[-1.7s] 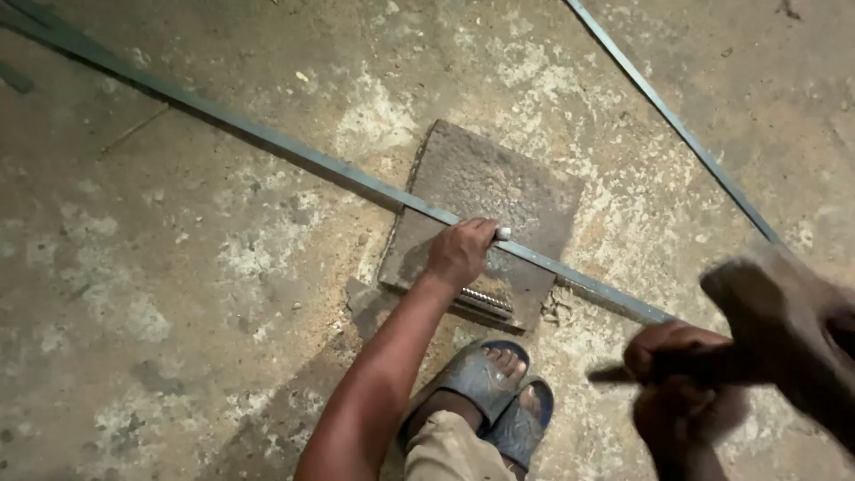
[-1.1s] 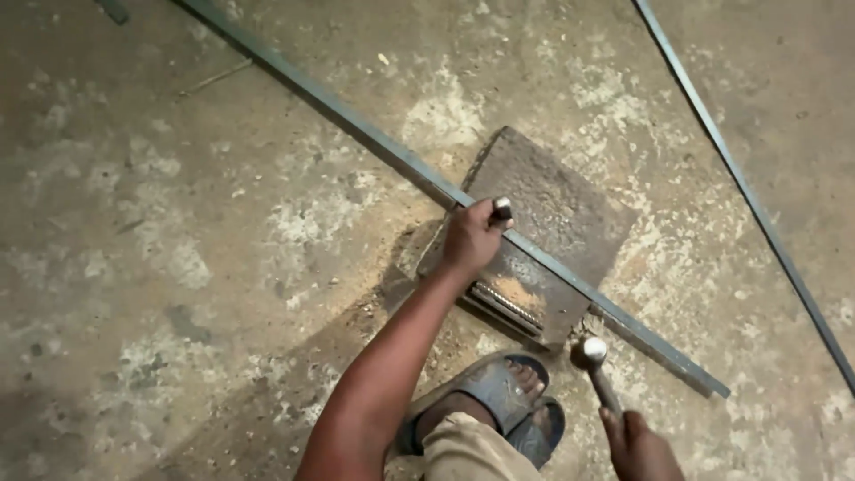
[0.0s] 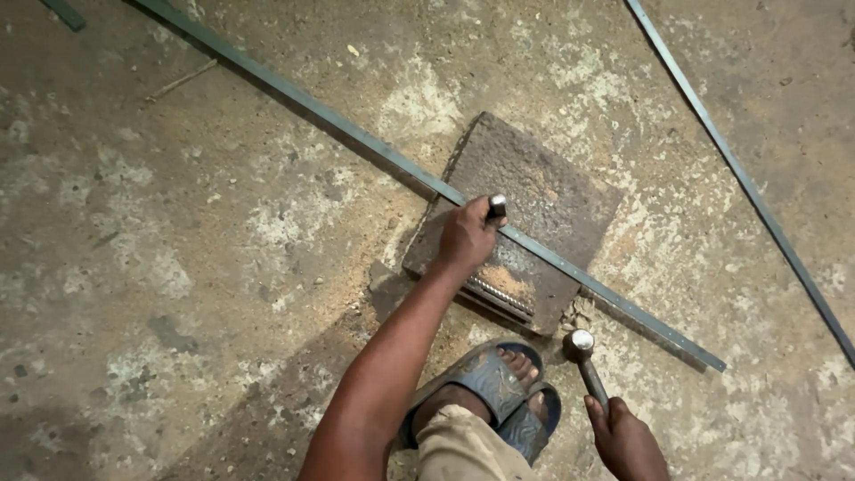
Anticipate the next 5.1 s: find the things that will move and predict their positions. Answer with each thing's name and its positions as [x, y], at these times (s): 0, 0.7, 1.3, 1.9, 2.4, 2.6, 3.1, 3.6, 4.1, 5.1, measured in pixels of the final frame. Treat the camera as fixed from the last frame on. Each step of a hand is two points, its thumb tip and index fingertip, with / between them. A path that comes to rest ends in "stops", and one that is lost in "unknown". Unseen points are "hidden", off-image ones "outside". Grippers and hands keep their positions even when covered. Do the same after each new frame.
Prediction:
short steel hammer: [584, 361] [584, 259] [602, 369] [601, 361] [597, 359] [593, 362] [597, 365] [592, 349] [559, 274] [583, 365]
pointed steel punch: [494, 208] [517, 228] [556, 249] [488, 202] [507, 225] [506, 225] [509, 224] [531, 245] [522, 250] [487, 222]
long flat steel bar: [381, 148] [381, 148] [401, 167] [414, 185] stops
left hand: [501, 216]/[499, 208] [508, 230]/[509, 228] [539, 256]/[546, 250] [503, 208]/[493, 206] [517, 232]/[509, 225] [514, 231]/[510, 224] [518, 233]/[509, 228] [517, 247]/[529, 236] [512, 253]/[520, 247] [498, 231]/[489, 226]
right hand: [592, 399]/[606, 420] [574, 305]/[583, 301] [607, 412]/[623, 429] [608, 404]/[626, 420] [603, 398]/[619, 418] [599, 401]/[616, 424] [603, 404]/[619, 427] [604, 398]/[603, 426] [565, 323]/[579, 329] [589, 407]/[605, 424]

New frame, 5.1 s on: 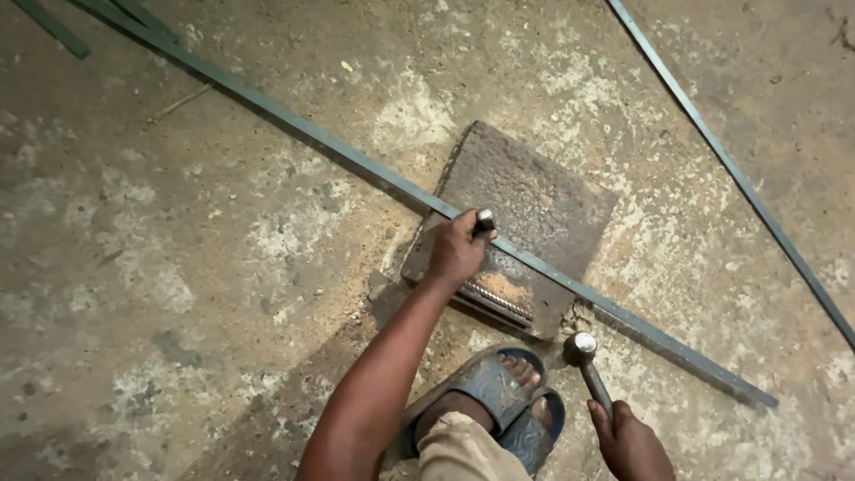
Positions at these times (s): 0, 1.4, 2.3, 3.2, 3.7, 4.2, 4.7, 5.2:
short steel hammer: [586, 363] [577, 322] [609, 379] [609, 379] [599, 363] [558, 273] [608, 367] [603, 362]
pointed steel punch: [482, 223] [506, 237] [484, 210] [503, 225] [524, 240] [520, 247] [474, 212] [479, 216]
left hand: [493, 231]/[485, 227] [498, 242]/[506, 228] [501, 214]/[490, 211] [514, 233]/[505, 227] [518, 243]/[521, 236] [513, 249]/[518, 246] [485, 216]/[475, 210] [492, 221]/[480, 217]
right hand: [594, 405]/[611, 422] [588, 372]/[603, 377] [620, 424]/[634, 436] [618, 422]/[636, 438] [612, 413]/[611, 437] [566, 319]/[586, 319] [612, 395]/[625, 405] [608, 404]/[623, 421]

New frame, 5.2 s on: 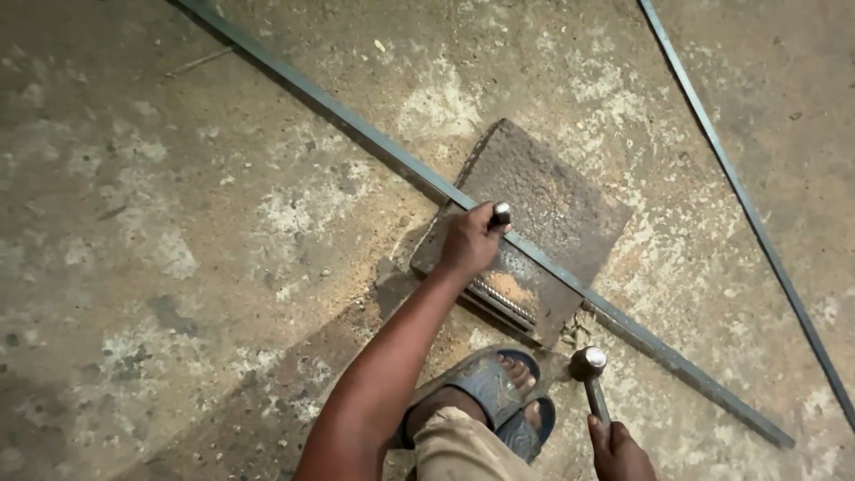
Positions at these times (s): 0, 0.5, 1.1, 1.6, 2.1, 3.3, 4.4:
short steel hammer: [592, 378] [588, 374] [546, 267] [596, 379] [596, 382] [595, 369] [593, 394]
pointed steel punch: [498, 216] [507, 219] [519, 233] [554, 251] [525, 229] [412, 177] [418, 192]
long flat steel bar: [434, 180] [434, 180] [434, 180] [457, 197] [461, 208] [458, 205] [470, 225]
left hand: [511, 223]/[499, 218] [510, 223]/[506, 219] [508, 239]/[522, 232] [542, 253]/[548, 252] [532, 232]/[526, 228] [425, 180]/[416, 182] [424, 190]/[421, 193]
right hand: [593, 420]/[604, 438] [592, 417]/[596, 438] [566, 315]/[577, 306] [597, 412]/[606, 424] [600, 420]/[609, 444] [595, 409]/[600, 431] [592, 433]/[597, 463]

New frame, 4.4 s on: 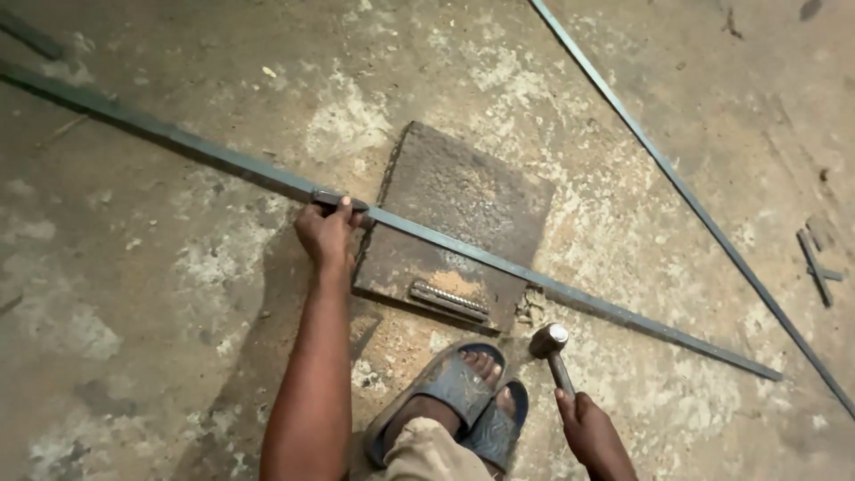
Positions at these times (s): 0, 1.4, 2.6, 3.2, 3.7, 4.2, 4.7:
short steel hammer: [554, 355] [558, 355] [557, 353] [556, 356] [555, 358] [563, 329] [523, 281]
pointed steel punch: [339, 202] [343, 198] [368, 216] [454, 232] [454, 235] [481, 253] [483, 249]
left hand: [345, 199]/[343, 202] [353, 195]/[349, 204] [384, 216]/[380, 209] [466, 240]/[458, 236] [465, 242]/[456, 237] [467, 251]/[478, 239] [466, 257]/[479, 242]
right hand: [560, 393]/[571, 418] [561, 392]/[571, 420] [562, 391]/[570, 419] [559, 391]/[568, 419] [560, 393]/[569, 418] [575, 386]/[576, 408] [529, 332]/[539, 331]

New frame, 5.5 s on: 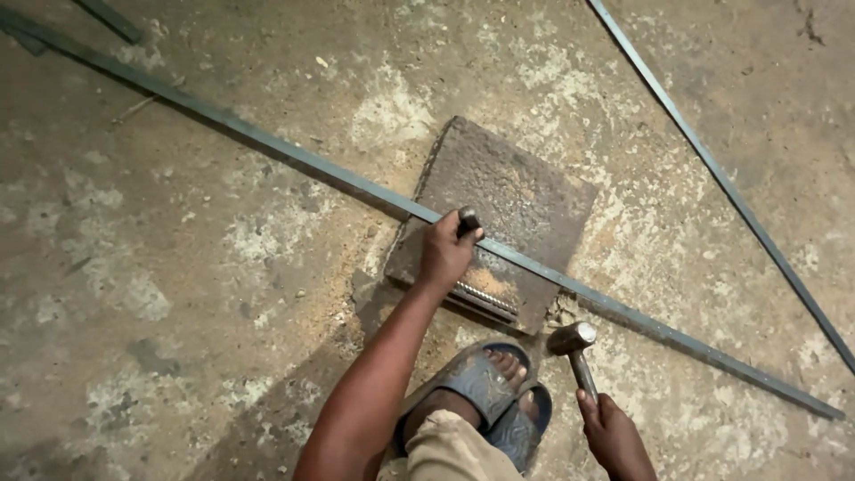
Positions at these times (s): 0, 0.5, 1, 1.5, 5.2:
pointed steel punch: [468, 223] [475, 215] [481, 217] [482, 217] [396, 183]
left hand: [482, 229]/[473, 226] [486, 225]/[477, 210] [492, 224]/[480, 220] [492, 219]/[485, 220] [410, 181]/[400, 191]
right hand: [581, 394]/[590, 419] [581, 375]/[586, 394] [587, 382]/[590, 403] [580, 384]/[581, 403] [590, 400]/[598, 422]

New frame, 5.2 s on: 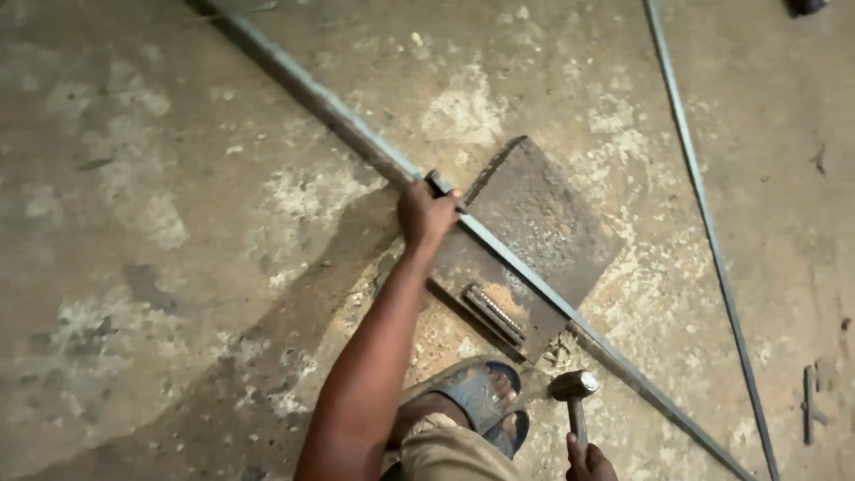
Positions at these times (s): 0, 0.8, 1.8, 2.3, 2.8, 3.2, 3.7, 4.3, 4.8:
short steel hammer: [574, 400] [563, 420] [557, 423] [561, 423] [559, 420] [551, 414] stops
pointed steel punch: [444, 190] [434, 208] [436, 202] [466, 208] [460, 225] [459, 232] [479, 239] [477, 238] [450, 220]
long flat steel bar: [470, 223] [475, 240] [515, 272] [549, 282] [551, 301] [549, 306] [564, 310] [560, 306] [535, 291]
left hand: [459, 191]/[446, 198] [443, 215]/[437, 212] [443, 207]/[436, 201] [473, 213]/[467, 202] [466, 230]/[462, 218] [466, 237]/[458, 225] [482, 248]/[480, 230] [482, 243]/[481, 229] [454, 228]/[450, 214]
right hand: [570, 438]/[572, 461] [556, 461]/[554, 478] [550, 463]/outside [555, 459]/outside [557, 461]/outside stops

